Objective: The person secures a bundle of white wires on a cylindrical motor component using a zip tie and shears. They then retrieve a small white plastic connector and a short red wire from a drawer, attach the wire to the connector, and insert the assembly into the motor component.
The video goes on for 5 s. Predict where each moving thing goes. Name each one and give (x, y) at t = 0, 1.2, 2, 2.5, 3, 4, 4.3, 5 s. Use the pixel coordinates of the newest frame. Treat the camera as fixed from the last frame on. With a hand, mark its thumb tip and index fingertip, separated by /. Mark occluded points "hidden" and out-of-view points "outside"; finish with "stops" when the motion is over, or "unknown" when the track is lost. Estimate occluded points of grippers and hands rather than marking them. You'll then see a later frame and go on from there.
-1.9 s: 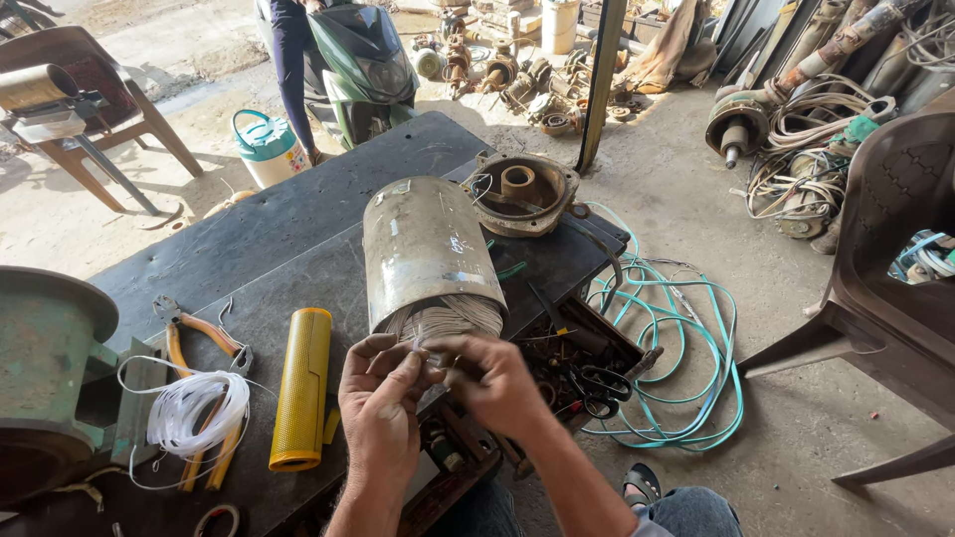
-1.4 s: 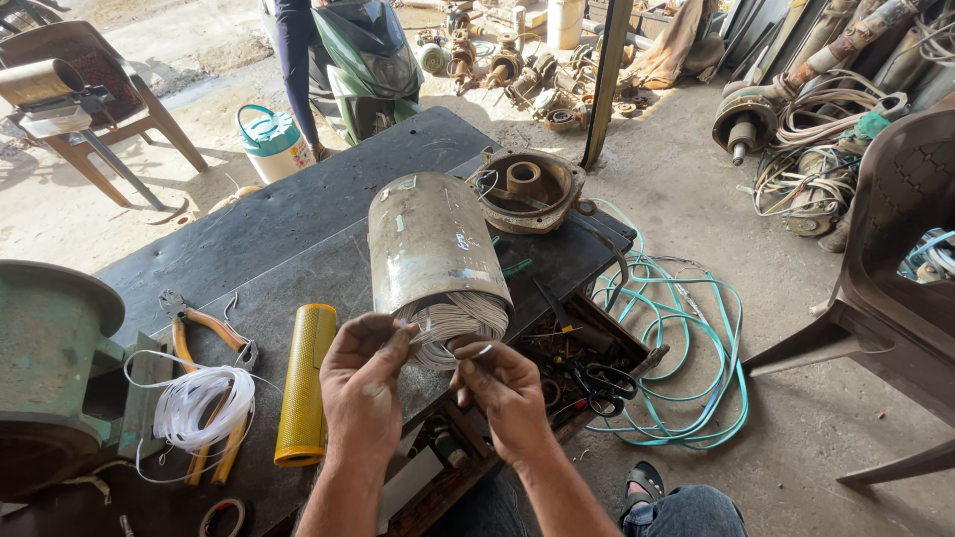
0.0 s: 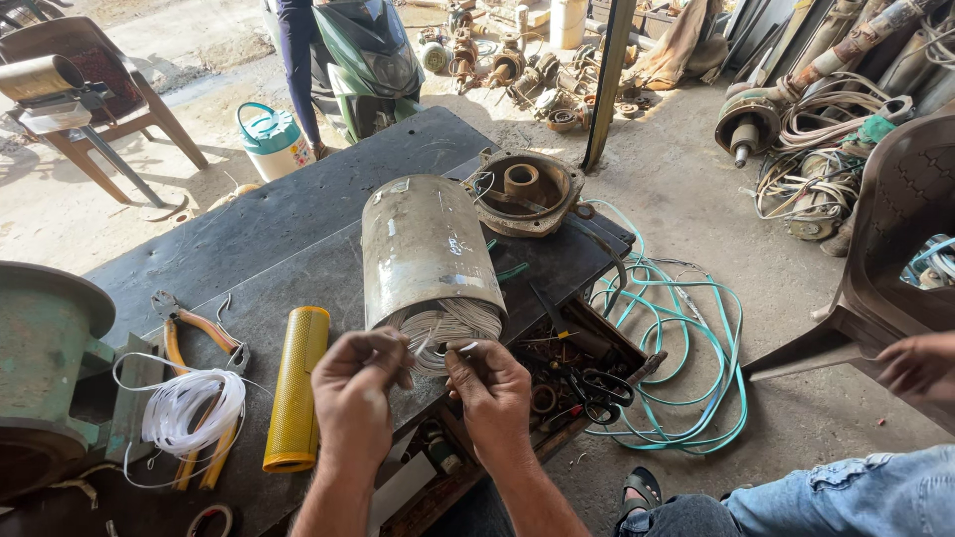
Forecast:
short white tie strip: (439, 343) (441, 353) (447, 368) (443, 364) (455, 363) (468, 353) (472, 344) (486, 348)
left hand: (391, 344)/(395, 340) (425, 333)/(416, 330) (416, 339)/(429, 304) (410, 339)/(404, 328) (447, 314)/(446, 310) (453, 362)/(469, 369) (477, 364)/(487, 366) (455, 355)/(472, 357)
right hand: (451, 358)/(449, 351) (443, 372)/(441, 356) (441, 381)/(444, 369) (434, 370)/(437, 359) (472, 363)/(460, 350) (470, 343)/(468, 333) (475, 323)/(466, 318) (501, 356)/(495, 367)

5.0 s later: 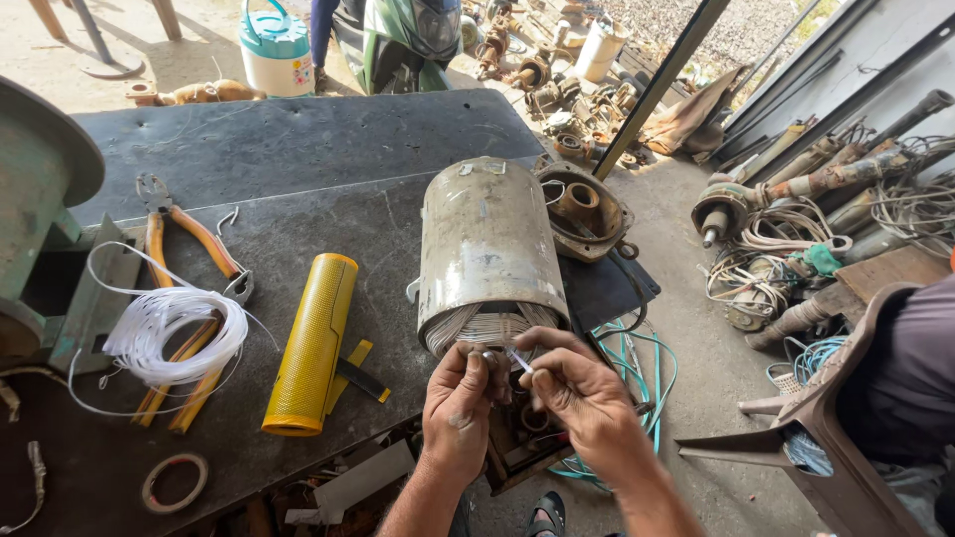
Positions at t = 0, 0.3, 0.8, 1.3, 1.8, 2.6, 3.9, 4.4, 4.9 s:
short white tie strip: (515, 358) (504, 351) (517, 371) (505, 356) (506, 344) (497, 358) (489, 350) (496, 353) (498, 358)
left hand: (474, 352)/(490, 360) (475, 353)/(488, 359) (476, 355)/(492, 362) (470, 361)/(484, 366) (501, 377)/(513, 378) (470, 353)/(479, 366) (488, 382)/(497, 369) (497, 388)/(509, 372) (492, 374)/(504, 378)
right hand: (539, 373)/(524, 381) (541, 342)/(526, 346) (532, 381)/(520, 345) (526, 359)/(519, 356) (520, 347)/(508, 349) (528, 336)/(522, 338) (490, 369)/(495, 361) (500, 355)/(506, 350) (509, 373)/(502, 365)

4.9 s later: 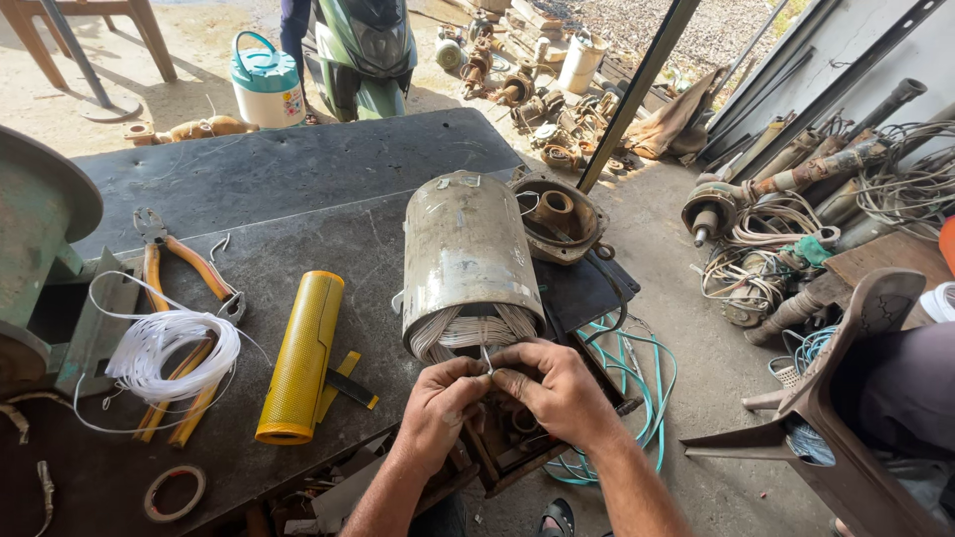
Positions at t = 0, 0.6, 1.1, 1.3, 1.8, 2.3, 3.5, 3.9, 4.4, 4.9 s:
left hand: (482, 379)/(494, 381) (486, 385)/(498, 382) (483, 391)/(480, 363) (492, 408)/(494, 398) (488, 376)/(472, 348) (477, 379)/(476, 360) (475, 418)/(476, 404) (442, 375)/(455, 372) (475, 397)/(481, 399) (490, 391)/(486, 383)
right hand: (496, 375)/(490, 369) (508, 401)/(507, 369) (502, 396)/(507, 380) (511, 395)/(514, 384) (519, 393)/(518, 387) (505, 404)/(506, 403) (513, 358)/(505, 363) (515, 344)/(514, 349) (501, 343)/(496, 353) (504, 339)/(501, 347)

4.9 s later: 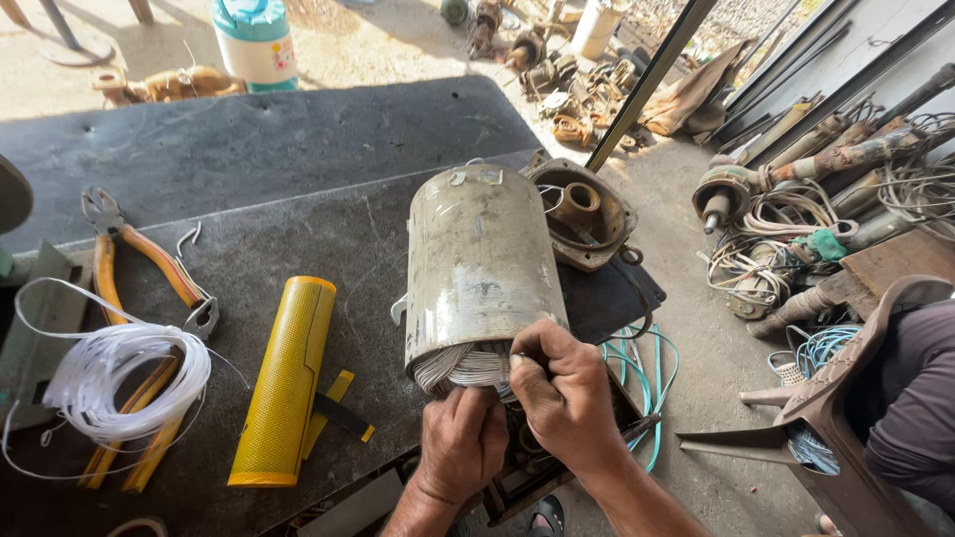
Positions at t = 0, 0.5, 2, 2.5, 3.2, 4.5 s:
short white tie strip: (503, 385) (496, 363) (480, 373) (477, 370) (480, 360) (505, 381)
left hand: (497, 405)/(493, 397) (486, 383)/(482, 374) (472, 378)/(467, 373) (465, 366)/(458, 368) (471, 376)/(469, 382) (492, 429)/(491, 417)
right hand: (519, 358)/(516, 368) (531, 337)/(526, 342) (499, 379)/(491, 370) (495, 399)/(488, 379) (482, 366)/(464, 346) (525, 378)/(505, 372)

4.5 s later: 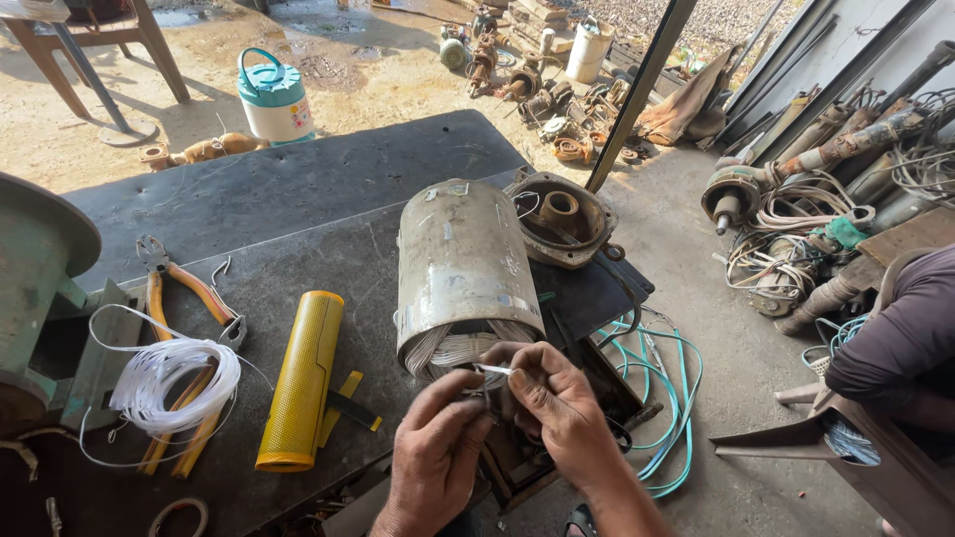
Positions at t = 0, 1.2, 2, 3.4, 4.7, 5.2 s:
short white tie strip: (494, 371) (499, 352) (496, 377) (487, 356) (470, 359) (473, 357)
left hand: (484, 417)/(484, 406) (479, 407)/(494, 385) (488, 418)/(503, 399) (472, 331)/(468, 361) (467, 364)/(480, 371) (474, 364)/(483, 371)
right hand: (512, 367)/(495, 365) (521, 333)/(515, 337) (501, 358)/(498, 366) (598, 447)/(597, 429) (632, 518)/(651, 469) (622, 495)/(648, 449)

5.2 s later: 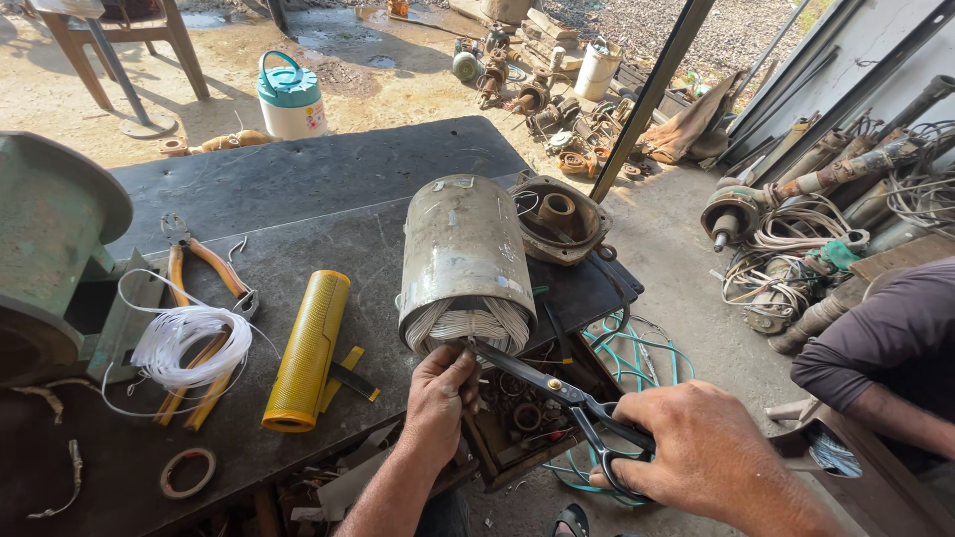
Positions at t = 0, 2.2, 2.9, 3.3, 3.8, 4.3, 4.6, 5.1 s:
left hand: (469, 351)/(477, 358) (338, 467)/(336, 472) (331, 514)/(324, 498) (397, 415)/(366, 357) (447, 346)/(442, 262) (447, 346)/(450, 280) (449, 342)/(448, 267) (409, 319)/(429, 263)
right hand: (600, 472)/(628, 433) (530, 418)/(551, 396) (494, 522)/(501, 511) (504, 411)/(543, 369) (463, 352)/(498, 279) (474, 353)/(508, 301) (472, 336)/(505, 295) (509, 431)/(523, 406)

